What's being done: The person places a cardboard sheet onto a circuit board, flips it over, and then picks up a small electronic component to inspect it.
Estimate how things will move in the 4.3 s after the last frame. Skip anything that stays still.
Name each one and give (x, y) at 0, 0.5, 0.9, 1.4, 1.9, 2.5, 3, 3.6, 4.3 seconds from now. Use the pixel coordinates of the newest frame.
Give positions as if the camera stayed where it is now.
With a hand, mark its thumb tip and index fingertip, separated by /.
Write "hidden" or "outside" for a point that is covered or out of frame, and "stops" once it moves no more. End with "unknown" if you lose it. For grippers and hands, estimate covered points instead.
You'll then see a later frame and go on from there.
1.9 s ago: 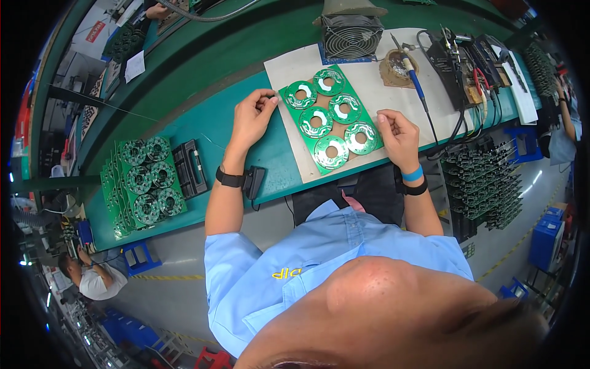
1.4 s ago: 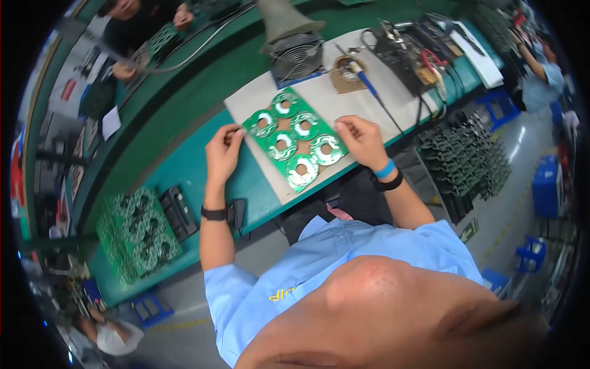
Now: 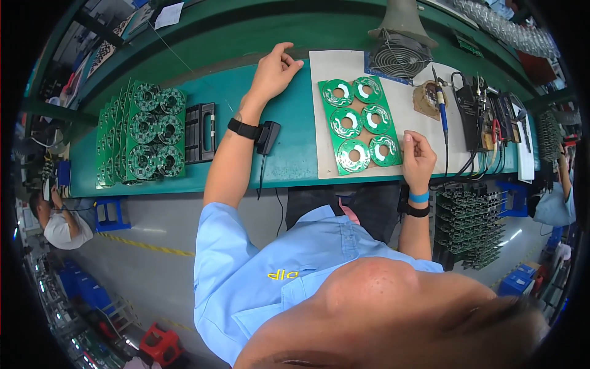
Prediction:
left hand: (301, 62)/(293, 49) (296, 75)/(287, 72) (296, 74)/(286, 72) (291, 56)/(281, 51) (304, 74)/(299, 77) (299, 81)/(287, 80) stops

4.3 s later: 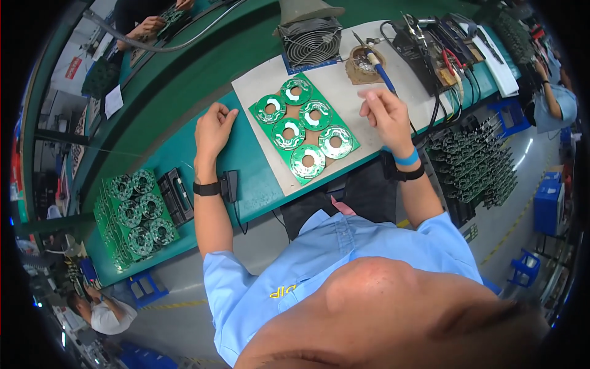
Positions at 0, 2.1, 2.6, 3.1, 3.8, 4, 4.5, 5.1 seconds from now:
right hand: (370, 95)/(359, 93) (360, 113)/(358, 109) (360, 114)/(358, 110) unknown

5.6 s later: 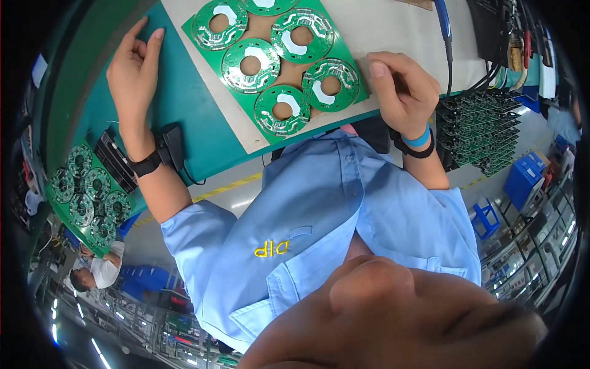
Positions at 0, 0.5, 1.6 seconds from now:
blue-handled soldering iron: (441, 9) (441, 9) (452, 31)
left hand: (161, 31)/(146, 20) (164, 23)/(150, 12) (167, 19)/(153, 9)
right hand: (377, 62)/(375, 54) (384, 50)/(381, 40) (465, 56)/(472, 41)

